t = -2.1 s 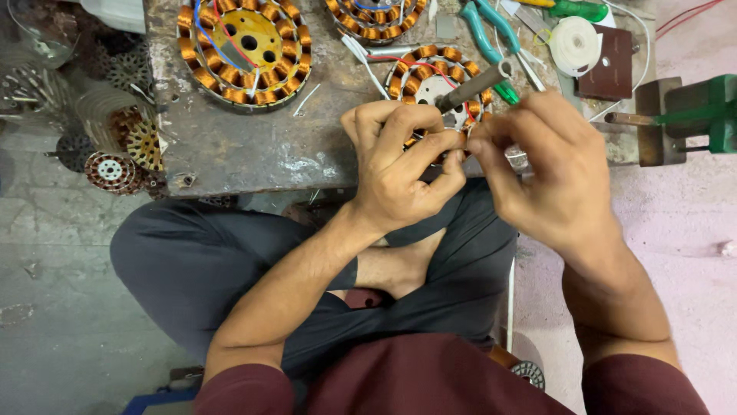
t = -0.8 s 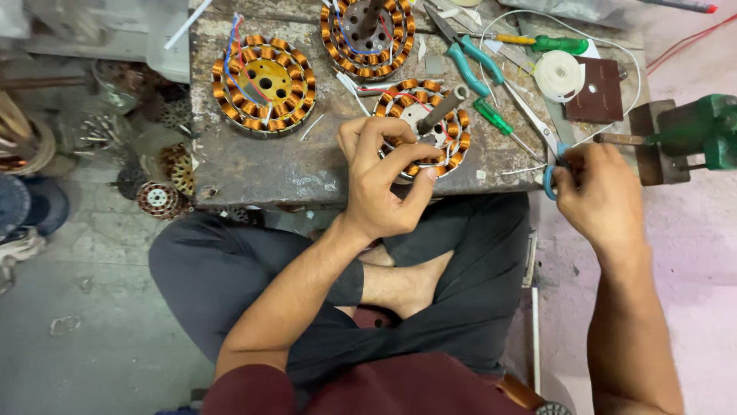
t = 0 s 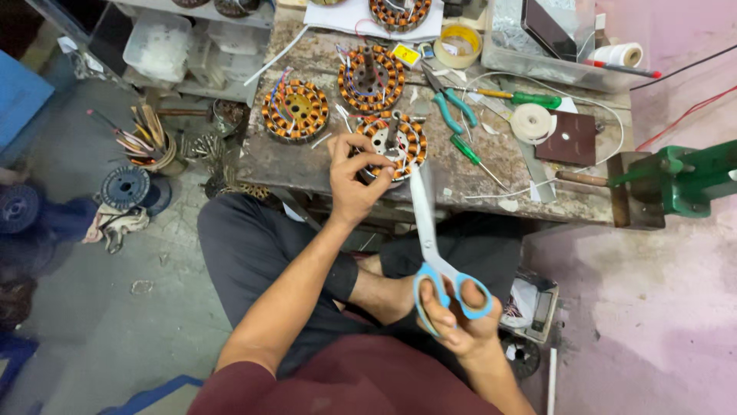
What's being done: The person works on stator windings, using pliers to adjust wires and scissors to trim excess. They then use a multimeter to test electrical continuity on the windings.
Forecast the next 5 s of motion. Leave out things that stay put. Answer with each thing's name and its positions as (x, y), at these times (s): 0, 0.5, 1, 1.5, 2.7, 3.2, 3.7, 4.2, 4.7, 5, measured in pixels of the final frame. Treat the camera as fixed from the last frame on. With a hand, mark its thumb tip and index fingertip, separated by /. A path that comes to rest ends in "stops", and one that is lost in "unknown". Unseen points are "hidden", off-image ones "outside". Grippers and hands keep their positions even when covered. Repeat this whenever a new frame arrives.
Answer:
blue-handled scissors: (431, 251) (416, 238) (434, 240) (531, 185) (494, 170) stops
left hand: (389, 171)/(388, 164) (389, 171)/(388, 164) (390, 171)/(389, 163) (408, 241)/(408, 229) (445, 269)/(429, 263) (444, 282)/(416, 266) (377, 324)/(376, 306) (356, 251)/(356, 243) (331, 178)/(326, 163) (339, 120)/(320, 97)
right hand: (477, 284)/(425, 293) (458, 262)/(420, 280) (473, 271)/(435, 282) (552, 215)/(566, 202) (523, 221)/(520, 181) (498, 204)/(521, 180) (492, 210)/(498, 199) (483, 222)/(495, 200) (488, 206)/(498, 184) (450, 213)/(477, 176)

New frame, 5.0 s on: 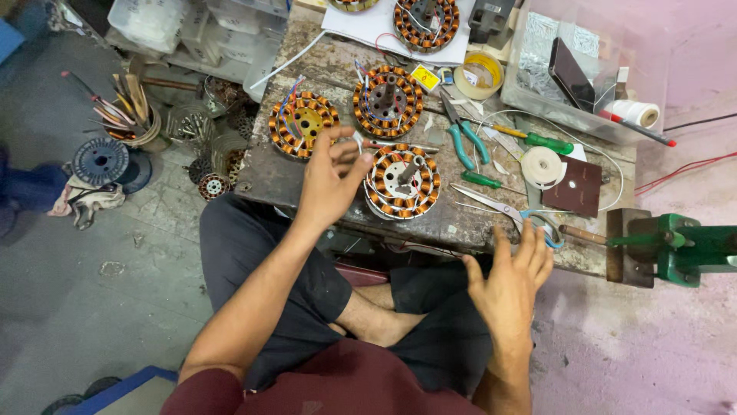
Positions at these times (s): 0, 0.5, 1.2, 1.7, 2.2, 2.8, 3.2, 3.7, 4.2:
left hand: (369, 156)/(351, 129) (408, 150)/(403, 125) (326, 213)/(303, 184) (204, 309)/(181, 301) (301, 324)/(292, 311) (275, 306)/(263, 295) (322, 301)/(310, 296) (442, 292)/(415, 297) (501, 368)/(474, 367)
right hand: (466, 258)/(499, 226) (417, 252)/(436, 216) (430, 246)/(426, 214) (432, 253)/(442, 227) (432, 242)/(448, 230) (431, 241)/(449, 235) (437, 245)/(449, 236) (433, 264)/(444, 242) (422, 267)/(439, 249)

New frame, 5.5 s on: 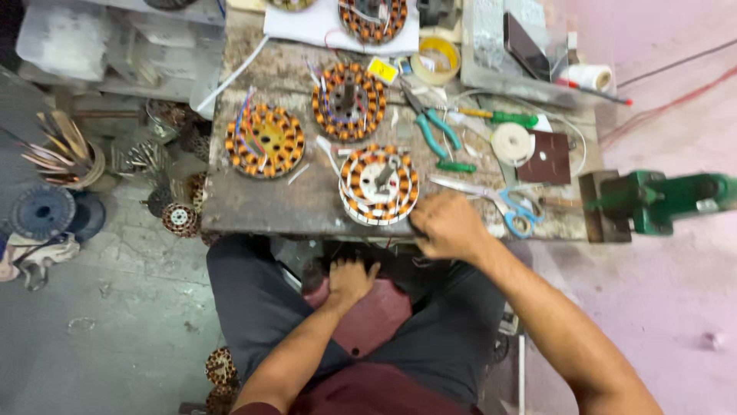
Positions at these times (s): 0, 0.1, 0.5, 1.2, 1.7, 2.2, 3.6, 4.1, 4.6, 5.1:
red-and-blue pliers with red lead: hidden hidden hidden hidden hidden hidden (352, 303) (367, 314) (370, 327) (359, 306)
left hand: (379, 263)/(359, 262) (379, 265)/(363, 275) (377, 269)/(364, 279) (373, 290)/(368, 272) (350, 289)/(333, 290) (406, 302)/(405, 286) (344, 319)/(347, 290) (360, 330)/(352, 316) (366, 344)/(350, 334) (361, 321)/(340, 316)
right hand: (417, 240)/(423, 223) (419, 235)/(425, 221) (418, 239)/(420, 231) (412, 252)/(426, 257) (402, 242)/(405, 230) (406, 224)/(424, 208) (424, 208)/(429, 197) (431, 205)/(438, 192) (426, 208)/(435, 194) (423, 210)/(432, 194)

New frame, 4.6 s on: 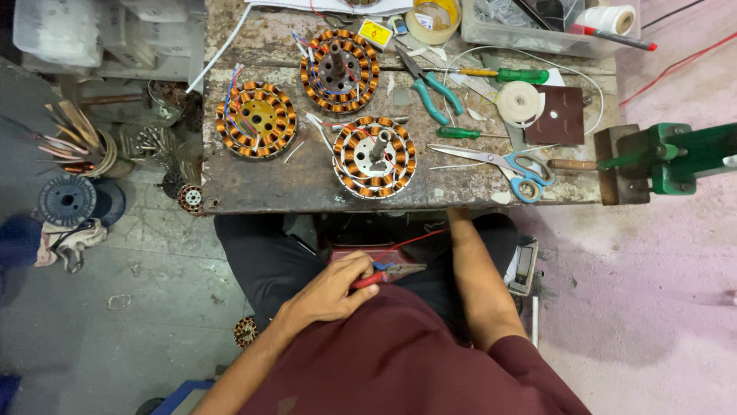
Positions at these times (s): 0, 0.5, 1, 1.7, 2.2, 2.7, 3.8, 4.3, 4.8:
red-and-blue pliers with red lead: (380, 274) (368, 256) (364, 250) (348, 249) (356, 243) (311, 200) (286, 168) (301, 177) (301, 166)
red-handled electrode probe: hidden hidden hidden (466, 256) (473, 151) (489, 165) (464, 153) stops
left hand: (376, 290)/(360, 281) (370, 269)/(351, 265) (372, 258)/(354, 258) (360, 256)/(368, 259) (367, 248)/(363, 251) (322, 202)/(331, 215) (274, 177)/(290, 200) (295, 177)/(316, 202) (303, 174)/(314, 193)
right hand: (439, 160)/(448, 146) (435, 163)/(445, 146) (445, 161)/(457, 143) (491, 277)/(485, 251) (484, 172)/(489, 143) (503, 178)/(503, 151) (479, 102)/(483, 61) unknown

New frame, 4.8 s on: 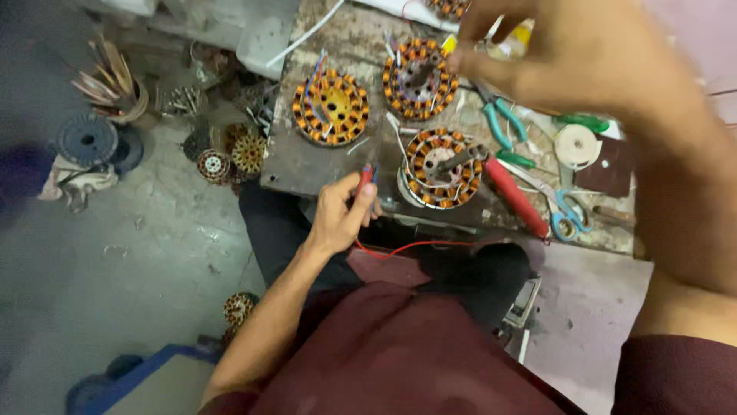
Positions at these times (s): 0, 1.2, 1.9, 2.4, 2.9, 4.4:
red-handled electrode probe: (514, 198) (514, 198) (514, 198) (514, 198) (514, 198) (489, 245)
left hand: (369, 185)/(370, 204) (361, 169)/(370, 197) (365, 171)/(373, 198) (373, 175)/(374, 200) stops
right hand: (446, 98)/(448, 76) (391, 128)/(401, 91) (388, 131)/(402, 91) (390, 132)/(405, 91) (394, 132)/(402, 96) (503, 265)/(497, 237)

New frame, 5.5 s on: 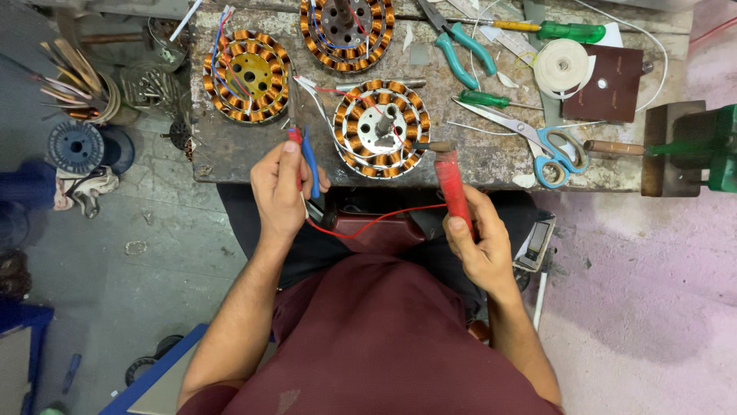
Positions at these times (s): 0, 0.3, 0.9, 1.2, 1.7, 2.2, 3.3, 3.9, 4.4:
red-handled electrode probe: (454, 196) (453, 196) (506, 208) (461, 194) (451, 193) (453, 193) (450, 194) (451, 195) (468, 209)
right hand: (451, 219)/(453, 188) (451, 220)/(452, 188) (486, 229)/(493, 185) (455, 213)/(462, 177) (445, 209)/(449, 177) (448, 209)/(452, 174) (447, 215)/(449, 185) (446, 214)/(450, 184) (458, 227)/(459, 194)

